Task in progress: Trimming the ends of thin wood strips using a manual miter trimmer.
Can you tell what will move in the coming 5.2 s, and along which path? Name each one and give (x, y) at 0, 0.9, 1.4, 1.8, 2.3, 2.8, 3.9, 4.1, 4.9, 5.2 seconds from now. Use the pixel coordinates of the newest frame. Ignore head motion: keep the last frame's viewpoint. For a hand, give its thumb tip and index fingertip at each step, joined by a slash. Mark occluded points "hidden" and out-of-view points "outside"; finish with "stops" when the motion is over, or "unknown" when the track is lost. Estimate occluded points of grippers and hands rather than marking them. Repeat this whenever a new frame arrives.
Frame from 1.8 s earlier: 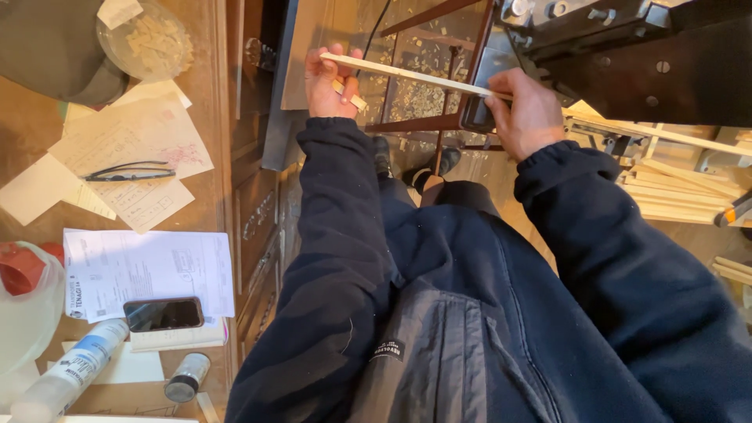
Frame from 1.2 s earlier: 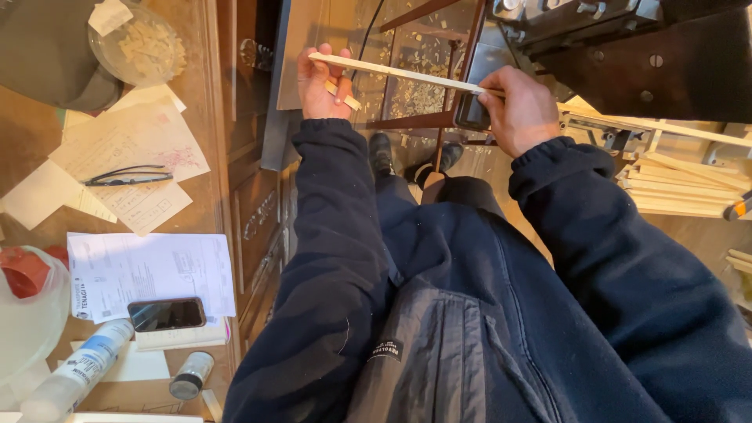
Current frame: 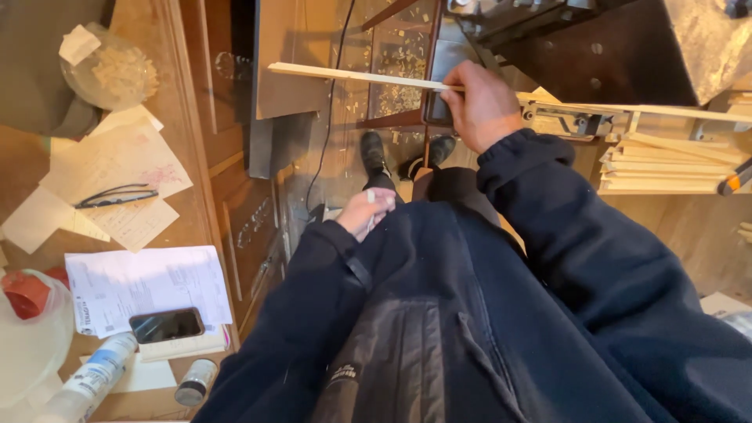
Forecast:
long thin wood strip: (429, 85) (443, 86) (444, 85) (435, 86) (434, 88) (445, 88) (485, 95) (485, 95) (475, 105) (470, 104)
short wood piece: (371, 200) (442, 67) (435, 85) (428, 81) (425, 85) (440, 85) (445, 85) (446, 85) (448, 98) (446, 98)
left hand: (384, 197)/(387, 190) (429, 61)/(434, 52) (431, 75)/(431, 69) (415, 71)/(429, 70) (415, 75)/(427, 78) (433, 84)/(431, 81) (425, 88)/(431, 84) (424, 91)/(430, 86) (427, 97)/(431, 90) (425, 97)/(430, 90)
right hand: (446, 92)/(454, 83) (451, 95)/(458, 83) (450, 89)/(460, 84) (452, 87)/(460, 83) (454, 86)/(460, 79) (454, 89)/(460, 83) (434, 127)/(447, 80) (429, 127)/(447, 81) outside/(733, 240) outside/(733, 175)

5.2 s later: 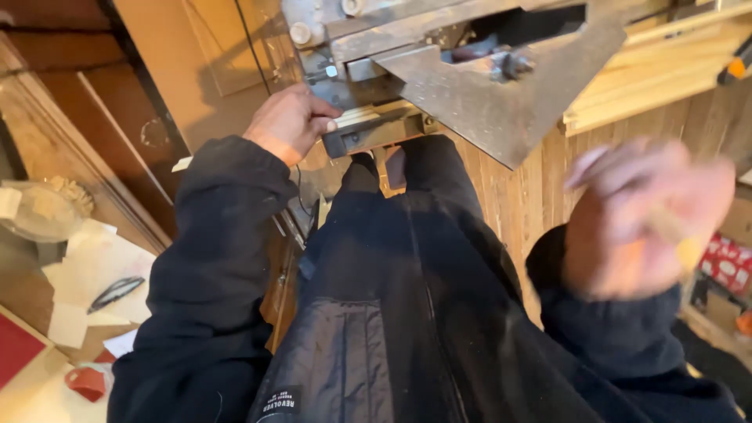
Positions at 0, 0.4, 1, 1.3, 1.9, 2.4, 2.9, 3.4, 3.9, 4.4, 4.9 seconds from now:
long thin wood strip: (382, 110) (391, 108) (391, 111) (390, 110) (376, 118) (222, 153) (380, 114) (380, 114) (375, 113) (372, 109) (618, 49)
short wood piece: (354, 114) (355, 113) (358, 114) (369, 109) (371, 112) (374, 111) (377, 110) (376, 109) hidden hidden hidden
yellow pencil: (672, 235) hidden hidden hidden hidden hidden hidden hidden (598, 76) (590, 66) hidden
left hand: (330, 124)/(334, 111) (330, 125)/(337, 113) (335, 122)/(341, 111) (349, 119)/(355, 108) (357, 120)/(362, 109) (358, 115)/(368, 102) (361, 114)/(368, 103) (359, 112)/(366, 102) (359, 112)/(364, 100) (358, 111)/(364, 99) (360, 110)/(365, 91)
right hand: (651, 191)/(634, 200) (620, 65)/(583, 49) (588, 51)/(576, 45) (602, 50)/(583, 46) (574, 54)/(565, 54) (573, 53)/(552, 51) (578, 46)/(554, 44) (586, 43)/(558, 71) (586, 56)/(565, 66) (606, 72)/(591, 75) (527, 82)/(531, 64)

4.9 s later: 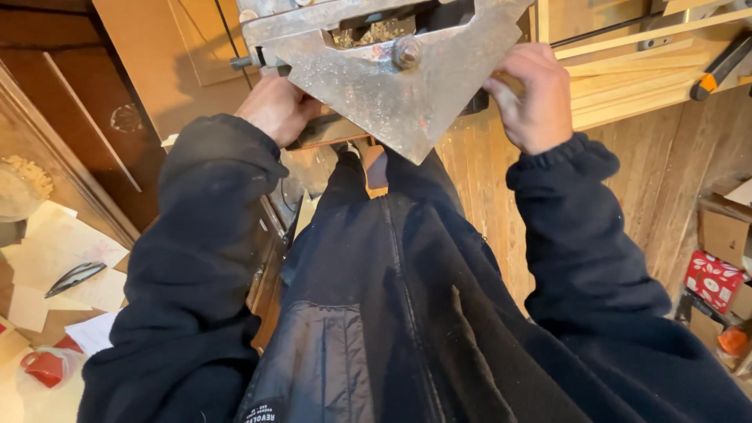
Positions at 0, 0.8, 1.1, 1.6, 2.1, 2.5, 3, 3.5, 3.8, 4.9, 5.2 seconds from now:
long thin wood strip: (576, 52) (582, 61) (583, 68) (571, 66) (570, 64) (571, 65) (569, 63) (566, 65) (567, 61) (403, 95) (348, 100)
left hand: (325, 107)/(331, 87) (330, 106)/(336, 81) (325, 108)/(334, 83) (336, 108)/(347, 93) (334, 111)/(346, 97) (336, 109)/(345, 90) (333, 105)/(344, 89) (334, 109)/(341, 85) (332, 108)/(343, 93) (342, 94)/(333, 80) (200, 148)/(191, 142)
right hand: (489, 83)/(491, 64) (479, 79)/(465, 56) (479, 90)/(482, 75) (465, 96)/(462, 72) (468, 93)/(458, 74) (467, 97)/(460, 66) (470, 93)/(460, 74) (470, 95)/(458, 77) (470, 90)/(458, 73) (354, 123)/(372, 79) (353, 133)/(367, 88)

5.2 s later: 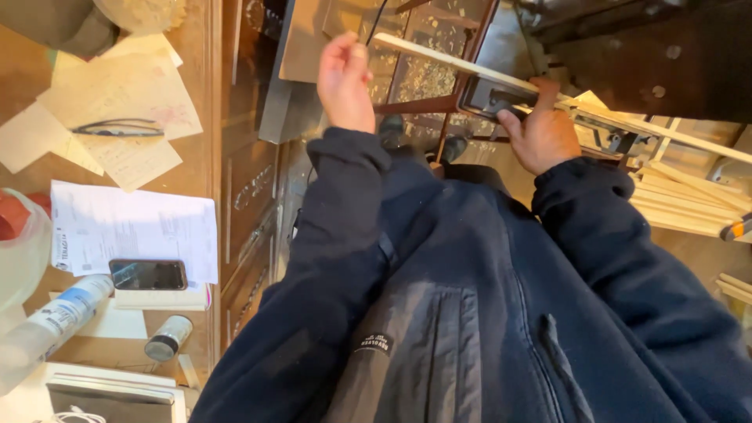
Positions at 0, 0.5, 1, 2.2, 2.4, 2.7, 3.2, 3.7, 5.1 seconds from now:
long thin wood strip: (517, 83) (503, 91) (509, 87) (536, 109) (543, 108) (526, 110) (695, 140) (695, 140) (515, 111)
left hand: (370, 51)/(360, 43) (370, 57)/(370, 41) (374, 53)/(373, 40) (514, 95)/(506, 87) (509, 96)/(507, 90) (504, 99)/(503, 91) (505, 96)/(503, 91) (510, 94)/(521, 68) (500, 102)/(502, 93)
right hand: (503, 114)/(539, 81) (492, 123)/(530, 88) (491, 123)/(533, 84) (490, 137)/(525, 101) (499, 139)/(542, 93) (588, 154)/(601, 142) (597, 131)/(624, 103) (601, 128)/(620, 106) (569, 136)/(568, 117)

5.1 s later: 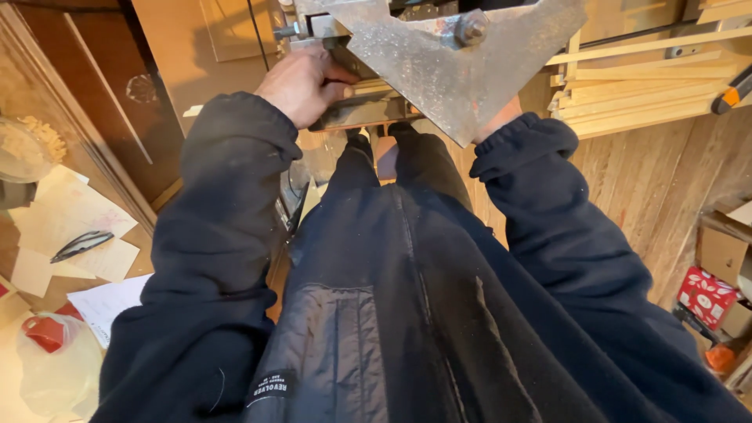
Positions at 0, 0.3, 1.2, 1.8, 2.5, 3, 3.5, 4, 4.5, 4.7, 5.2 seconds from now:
long thin wood strip: (374, 89) (376, 90) (558, 55) (341, 96) (338, 85) (343, 80) (344, 79) (350, 80) (342, 81) (342, 81) (336, 82)
short wood piece: (368, 83) (370, 84) hidden hidden hidden (339, 73) (340, 71) (343, 72) (339, 74) hidden hidden
left hand: (347, 92)/(350, 78) (347, 91)/(348, 79) (330, 90)/(328, 78) (332, 91)/(317, 89) (321, 78)/(323, 74) (323, 78)/(328, 69) (322, 77)/(328, 69) (323, 76)/(324, 67) stops
right hand: (446, 89)/(441, 64) (474, 69)/(456, 52) (455, 74)/(465, 54) (464, 75)/(473, 62) (461, 65)/(469, 53) (452, 63)/(466, 38) (450, 68)/(464, 38) (446, 73)/(455, 39) (450, 73)/(460, 38) (449, 74)/(463, 46) (440, 70)/(458, 33)

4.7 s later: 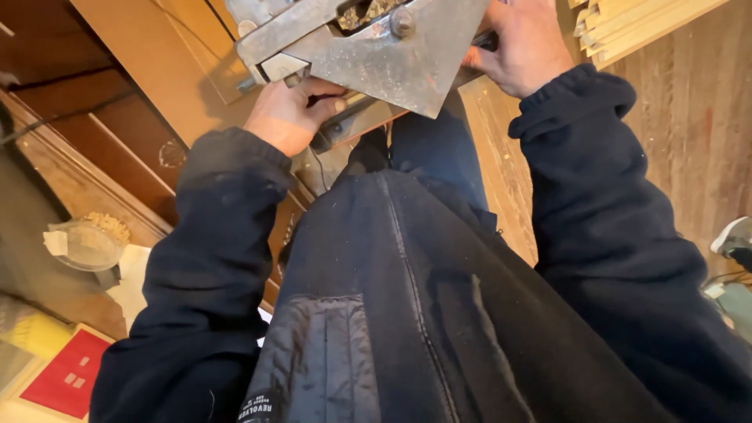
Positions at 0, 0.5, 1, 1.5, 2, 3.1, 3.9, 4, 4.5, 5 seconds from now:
long thin wood strip: (358, 101) (354, 105) (454, 46) (405, 74) (359, 102) (366, 100) (359, 110) (354, 100) (365, 96) (360, 98)
yellow pencil: hidden hidden hidden hidden hidden hidden hidden hidden (488, 90) (478, 138)
left hand: (339, 104)/(338, 93) (338, 107)/(337, 94) (327, 113)/(319, 91) (337, 108)/(336, 96) (337, 109)/(335, 102) (337, 111)/(335, 100) (321, 115)/(324, 101) (320, 113)/(318, 104) (332, 112)/(330, 102) (329, 109)/(330, 99)
right hand: (461, 61)/(469, 30) (450, 61)/(460, 20) (453, 70)/(469, 37) (458, 62)/(460, 30) (456, 64)/(452, 30) (448, 64)/(447, 34) (461, 53)/(453, 25) (462, 53)/(451, 30) (482, 89)/(492, 83) (472, 100)/(464, 82)

